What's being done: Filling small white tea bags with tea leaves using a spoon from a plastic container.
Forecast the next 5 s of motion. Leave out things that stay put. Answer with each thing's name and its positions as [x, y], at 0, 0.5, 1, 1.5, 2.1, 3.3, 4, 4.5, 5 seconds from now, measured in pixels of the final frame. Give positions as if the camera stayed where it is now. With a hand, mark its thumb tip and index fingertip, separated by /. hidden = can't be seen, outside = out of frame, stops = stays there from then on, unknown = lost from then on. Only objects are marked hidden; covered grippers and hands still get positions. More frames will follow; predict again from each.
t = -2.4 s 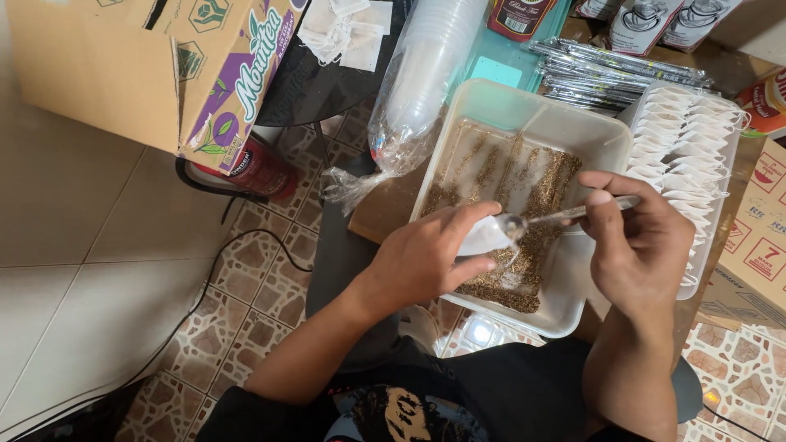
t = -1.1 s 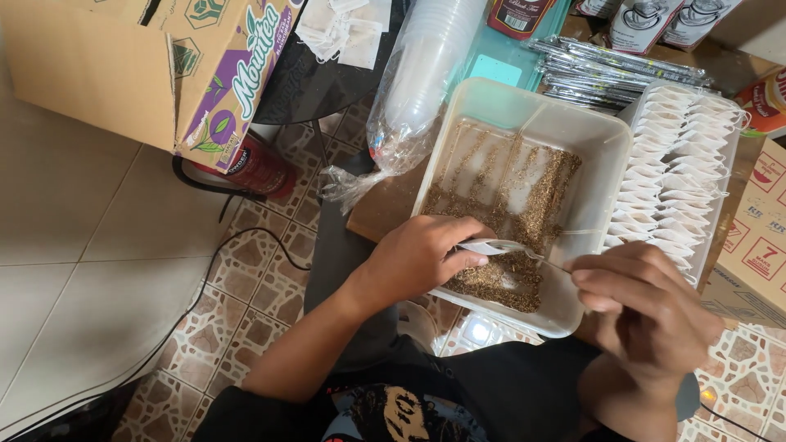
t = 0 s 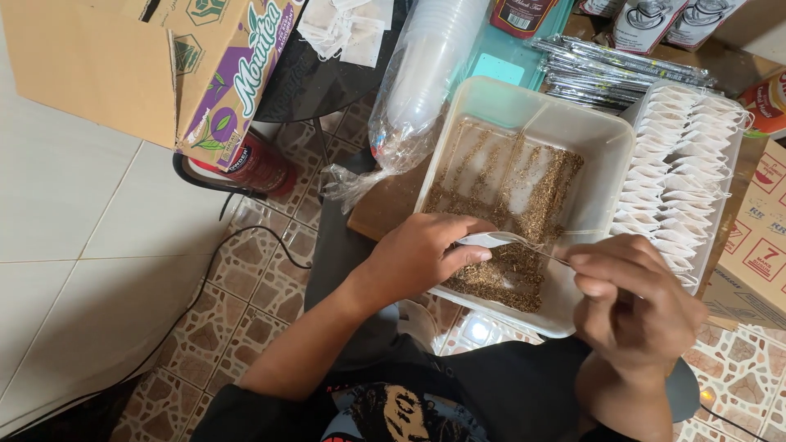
metal spoon: [553, 257] [543, 253] [607, 206] [514, 215] [514, 217] [609, 220] [575, 260] [633, 249] [501, 239]
small white drawstring tea bag: [484, 241] [484, 238] [459, 212] [459, 227] [461, 223] [472, 245] [495, 242] [485, 219] [442, 196]
left hand: [486, 255]/[492, 230] [484, 254]/[481, 229] [463, 234]/[468, 186] [466, 261]/[463, 210] [480, 247]/[475, 187] [487, 265]/[479, 228] [491, 261]/[505, 213] [489, 238]/[489, 205] [457, 214]/[444, 185]
right hand: [593, 272]/[585, 266] [558, 265]/[553, 255] [658, 188]/[647, 192] [508, 217]/[505, 210] [499, 222]/[496, 217] [665, 184]/[649, 181] [607, 275]/[603, 257] [729, 277]/[711, 258] [501, 236]/[489, 229]

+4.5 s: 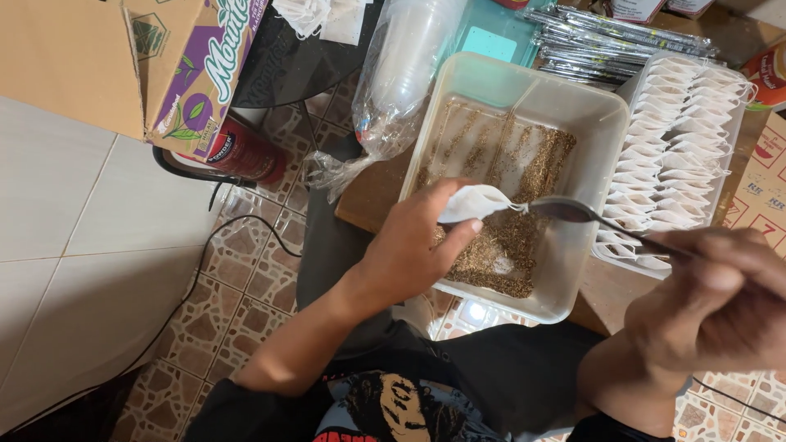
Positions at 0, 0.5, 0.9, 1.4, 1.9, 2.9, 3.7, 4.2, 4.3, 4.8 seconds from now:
metal spoon: [626, 232] [491, 224] [487, 230] [527, 212] [612, 200] [580, 254] [568, 245] stops
small white drawstring tea bag: [473, 204] [426, 182] [434, 185] [413, 169] [465, 223] [497, 240] [490, 234] [490, 233] [492, 236] [486, 231]
left hand: [478, 224]/[478, 189] [442, 200]/[429, 170] [434, 194]/[428, 165] [425, 189]/[418, 153] [479, 242]/[471, 197] [492, 260]/[501, 226] [493, 254]/[482, 239] [492, 256]/[474, 242] [492, 256]/[487, 230] [489, 256]/[486, 208]
right hand: [726, 260]/[708, 240] [490, 221]/[478, 214] [491, 227]/[474, 215] [554, 187]/[540, 166] [675, 170]/[658, 164] [619, 271]/[613, 242] [621, 261]/[620, 244] [628, 275]/[627, 263] [619, 274]/[617, 257] [611, 259]/[607, 256]

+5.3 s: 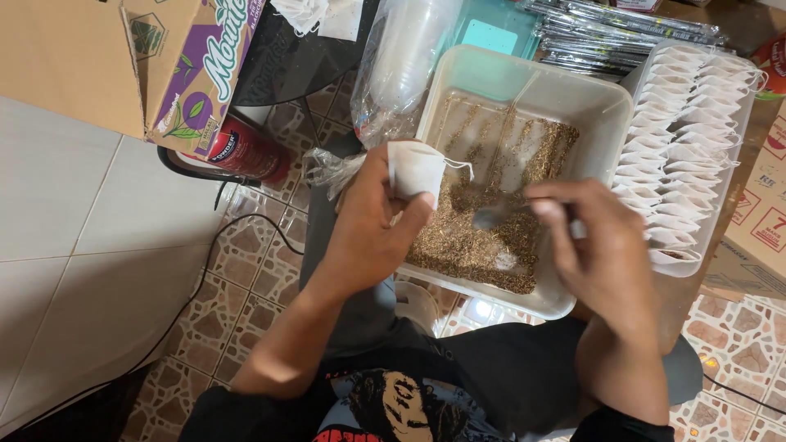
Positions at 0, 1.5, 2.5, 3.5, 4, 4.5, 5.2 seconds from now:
metal spoon: [526, 211] [538, 208] [591, 210] [556, 259] [603, 216] [499, 222] [487, 230]
small white drawstring tea bag: [415, 171] [439, 206] [494, 239] [492, 235] [463, 203] [430, 185] [428, 189]
left hand: [427, 199]/[422, 155] [452, 227]/[440, 172] [496, 264]/[496, 212] [486, 247]/[499, 212] [462, 217]/[470, 190] [460, 224]/[446, 161] [449, 215]/[423, 155]
right hand: [538, 208]/[532, 191] [565, 184]/[552, 167] [640, 176]/[627, 162] [586, 298]/[580, 274] [678, 222]/[660, 210] [495, 218]/[488, 206] [499, 219]/[486, 197]

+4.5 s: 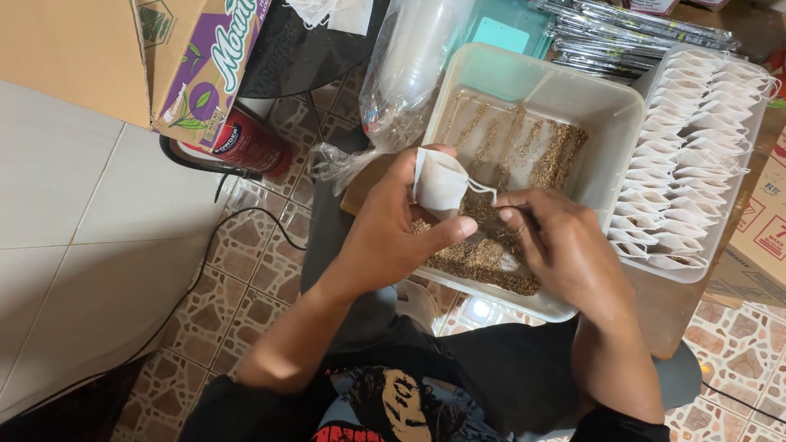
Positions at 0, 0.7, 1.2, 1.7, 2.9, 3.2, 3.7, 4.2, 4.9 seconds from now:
metal spoon: [506, 221] [493, 229] [556, 208] [613, 208] [563, 241] [587, 225] [506, 214] [495, 220] [492, 230]
small white drawstring tea bag: [440, 182] [438, 186] [439, 186] [484, 230] [488, 227] [484, 206] [443, 202] [445, 199] [441, 194]
left hand: [470, 222]/[456, 158] [459, 212]/[434, 151] [454, 206]/[441, 147] [483, 256]/[493, 200] [488, 243]/[502, 202] [481, 226]/[492, 188] [459, 229]/[439, 174] [459, 224]/[437, 167] [461, 222]/[436, 156]
right hand: [502, 217]/[495, 204] [506, 218]/[494, 196] [594, 176]/[577, 165] [672, 174]/[660, 160] [610, 261]/[601, 251] [656, 236]/[641, 238] [516, 208]/[509, 194] [494, 224]/[484, 209] [504, 215]/[490, 200]

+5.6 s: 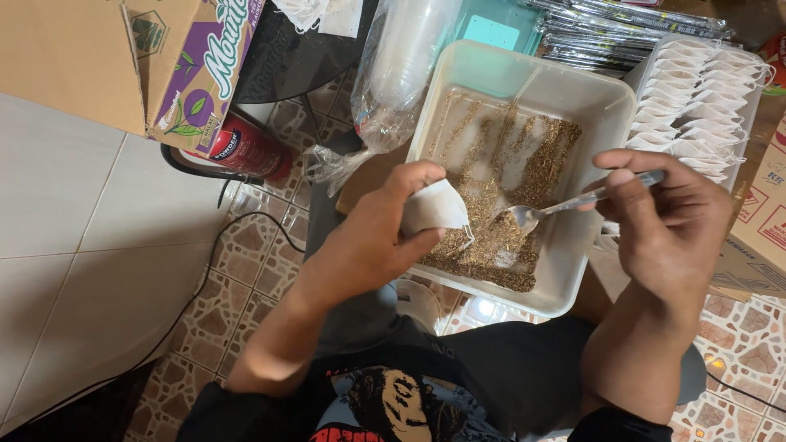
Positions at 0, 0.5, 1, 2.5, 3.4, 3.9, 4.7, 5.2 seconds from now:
metal spoon: [571, 203] [574, 203] [546, 244] [523, 295] [511, 206] [484, 214] [515, 204] [586, 188]
small white drawstring tea bag: [435, 209] [468, 233] [469, 232] [475, 244] [429, 198] [422, 199] [428, 200] [449, 220]
left hand: [442, 237]/[440, 174] [463, 258]/[477, 201] [471, 249]/[485, 198] [471, 246]/[487, 223] [443, 222]/[445, 183] [447, 227]/[428, 171] [443, 226]/[425, 165] [460, 248]/[451, 184]
right hand: [614, 168]/[603, 157] [615, 168]/[605, 158] [581, 259]/[574, 241] [530, 355]/[539, 329] [530, 198]/[528, 189] [486, 216]/[479, 199] [532, 184]/[522, 167] [636, 155]/[625, 140]

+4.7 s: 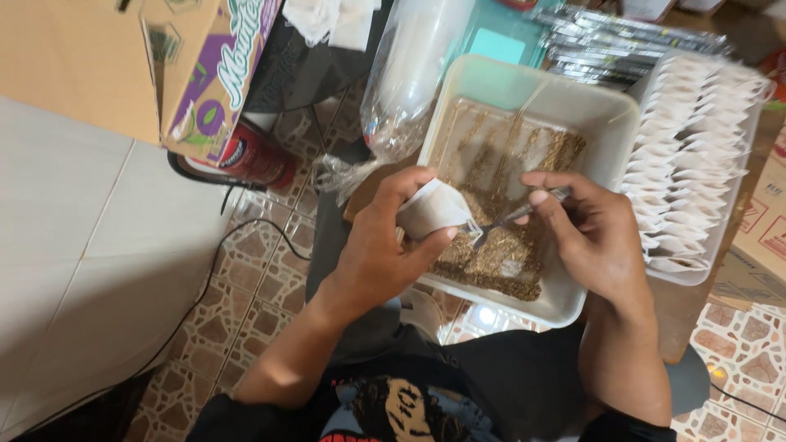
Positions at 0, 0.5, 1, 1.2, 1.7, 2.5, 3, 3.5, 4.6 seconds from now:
metal spoon: [518, 214] [589, 198] [572, 215] [571, 229] [572, 255] [555, 248] [552, 273] [520, 284] [508, 279]
small white drawstring tea bag: [434, 210] [454, 229] [479, 235] [473, 234] [476, 237] [482, 228] [475, 210] [466, 215] [508, 202]
left hand: [448, 235]/[431, 175] [464, 256]/[455, 194] [476, 262]/[485, 194] [476, 258]/[470, 232] [479, 256]/[481, 219] [486, 246]/[496, 215] [483, 231]/[489, 198] [484, 239]/[480, 212] [498, 229]/[483, 220]
right hand: [535, 194]/[524, 177] [636, 167]/[625, 153] [597, 203]/[601, 178] [602, 238]/[602, 210] [614, 283]/[609, 261] [603, 276]/[595, 264] [567, 272]/[568, 269] [532, 291]/[542, 279] [500, 228]/[514, 195]

